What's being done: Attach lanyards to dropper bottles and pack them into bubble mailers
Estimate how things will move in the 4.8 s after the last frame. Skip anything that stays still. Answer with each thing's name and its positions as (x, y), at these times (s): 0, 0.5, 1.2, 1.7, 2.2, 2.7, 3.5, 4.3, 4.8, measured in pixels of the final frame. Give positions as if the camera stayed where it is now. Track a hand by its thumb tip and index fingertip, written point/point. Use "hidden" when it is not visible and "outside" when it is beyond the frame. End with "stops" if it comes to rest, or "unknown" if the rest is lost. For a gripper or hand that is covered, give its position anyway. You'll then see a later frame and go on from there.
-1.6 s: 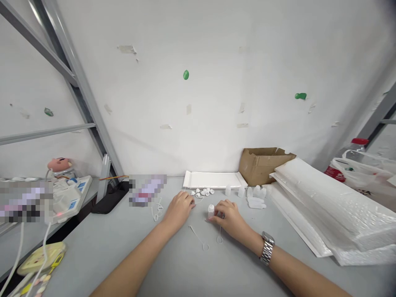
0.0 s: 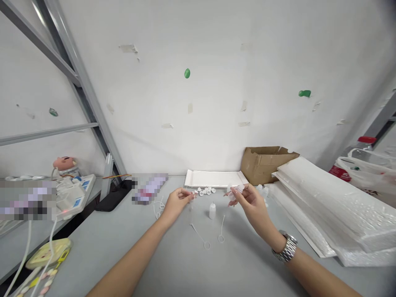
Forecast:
small translucent dropper bottle: (237, 191) (215, 209) (215, 214) (217, 212) (216, 213) (216, 214) (215, 217) (225, 250) (222, 246)
thin white plastic lanyard with ring: (191, 200) (193, 195) (203, 200) (204, 206) hidden hidden hidden (182, 247) (179, 243)
left hand: (195, 194)/(190, 196) (195, 189)/(197, 189) (205, 197)/(210, 195) (209, 203)/(210, 201) (208, 201)/(212, 202) (207, 201)/(216, 204) (209, 204)/(218, 207) (206, 261)/(227, 241) (206, 241)/(227, 232)
right hand: (234, 190)/(236, 193) (216, 216)/(213, 213) (215, 220)/(213, 213) (217, 217)/(217, 215) (219, 218)/(217, 212) (219, 217)/(216, 215) (220, 219)/(215, 215) unknown

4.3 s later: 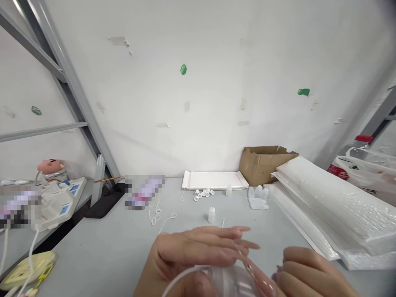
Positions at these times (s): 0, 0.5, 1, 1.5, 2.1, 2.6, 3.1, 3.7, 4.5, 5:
small translucent dropper bottle: (234, 282) (231, 280) (233, 257) (216, 222) (215, 226) (213, 221) (214, 223) (211, 218) (211, 216) (215, 222)
thin white plastic lanyard with ring: (178, 276) (174, 272) (182, 241) (191, 211) (197, 210) (197, 209) (192, 205) (197, 206) (191, 200) (195, 203)
left hand: (209, 295)/(234, 264) (209, 267)/(234, 255) (212, 243)/(223, 234) (208, 210)/(217, 209) (212, 215)/(220, 213) (207, 209)/(217, 208) (208, 209)/(215, 207) (206, 206)/(214, 210) (202, 202)/(212, 200) (206, 208)/(215, 209)

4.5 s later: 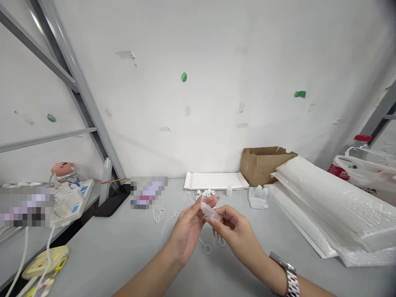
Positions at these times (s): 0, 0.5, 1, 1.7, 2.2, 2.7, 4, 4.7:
small translucent dropper bottle: (211, 213) (214, 218) (212, 215) (210, 214) (209, 214) (214, 217) (225, 241) (223, 240)
thin white plastic lanyard with ring: (192, 198) (196, 200) (197, 204) (193, 198) (191, 200) (193, 201) (179, 233) (185, 232)
left hand: (202, 200)/(212, 198) (206, 205)/(214, 206) (206, 205)/(218, 211) (203, 201)/(215, 207) (202, 199)/(215, 206) (206, 205)/(219, 208) (207, 231)/(223, 222) (206, 221)/(223, 218)
right hand: (209, 217)/(210, 221) (214, 227)/(212, 220) (214, 210)/(221, 229) (213, 212)/(217, 228) (212, 213)/(217, 228) (212, 216)/(215, 229) unknown

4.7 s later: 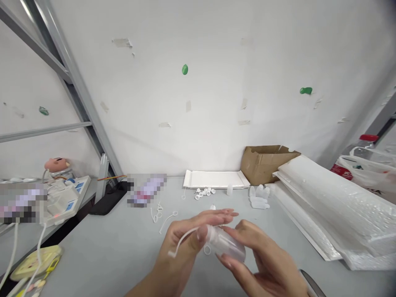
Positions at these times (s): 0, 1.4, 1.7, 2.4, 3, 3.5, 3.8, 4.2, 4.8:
small translucent dropper bottle: (226, 245) (236, 263) (237, 276) (237, 264) (221, 231) (222, 233) (219, 229) (217, 221) (214, 218)
thin white plastic lanyard with ring: (185, 236) (178, 256) (180, 265) (178, 245) (191, 215) (196, 217) (190, 213) (194, 205) (193, 208)
left hand: (208, 224)/(227, 221) (217, 268)/(222, 239) (208, 272)/(232, 249) (207, 246)/(223, 241) (208, 213)/(215, 213) (215, 220)/(224, 219) (212, 222)/(219, 210) (205, 207)/(217, 208) (208, 210)/(216, 215)

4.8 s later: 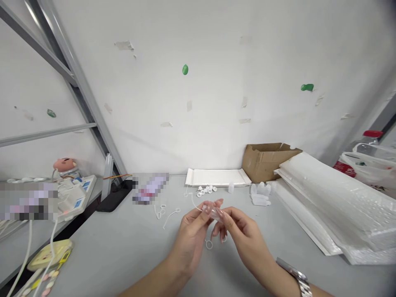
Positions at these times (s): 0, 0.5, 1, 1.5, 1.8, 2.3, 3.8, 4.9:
small translucent dropper bottle: (215, 214) (214, 214) (216, 214) (216, 215) (210, 208) (212, 214) (229, 190) (213, 212)
thin white plastic lanyard with ring: (194, 204) (193, 203) (197, 200) (201, 198) hidden hidden (221, 176) hidden
left hand: (209, 206)/(216, 211) (208, 203)/(220, 210) (207, 197)/(221, 203) (210, 203)/(219, 203) (200, 193)/(213, 198) (205, 199)/(215, 197) (196, 195)/(195, 190) (204, 195)/(205, 195)
right hand: (219, 210)/(214, 220) (213, 213)/(214, 231) (222, 206)/(213, 230) (219, 208)/(210, 230) (215, 211)/(210, 227) (215, 214)/(212, 232) (231, 196)/(226, 201) (217, 216)/(213, 227)

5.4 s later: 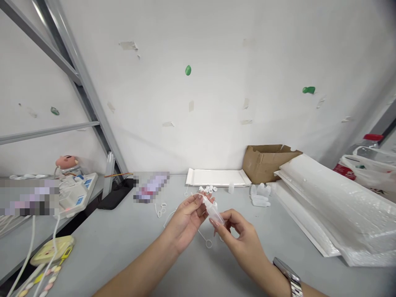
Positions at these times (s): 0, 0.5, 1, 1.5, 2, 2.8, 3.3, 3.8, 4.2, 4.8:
small translucent dropper bottle: (214, 214) (215, 217) (214, 211) (215, 213) (216, 209) (215, 214) (216, 217) (217, 214) (225, 201) (225, 201)
small white dropper cap: (205, 200) (206, 203) (207, 201) (206, 200) (208, 200) (206, 201) (207, 204) (210, 200) (214, 195) (214, 197)
left hand: (202, 195)/(205, 196) (205, 197)/(208, 199) (205, 195)/(210, 196) (208, 200)/(212, 199) (207, 198)/(208, 194) (208, 201)/(208, 196) (209, 203)/(209, 199) (204, 197)/(210, 191) (216, 211)/(214, 204) (214, 215)/(214, 223)
right hand: (214, 220)/(216, 226) (213, 222)/(217, 229) (216, 212)/(213, 223) (212, 218)/(217, 227) (215, 212)/(214, 216) (217, 211)/(214, 225) (219, 214)/(217, 229) (221, 212)/(216, 222) (230, 207)/(226, 197) (230, 206)/(226, 198)

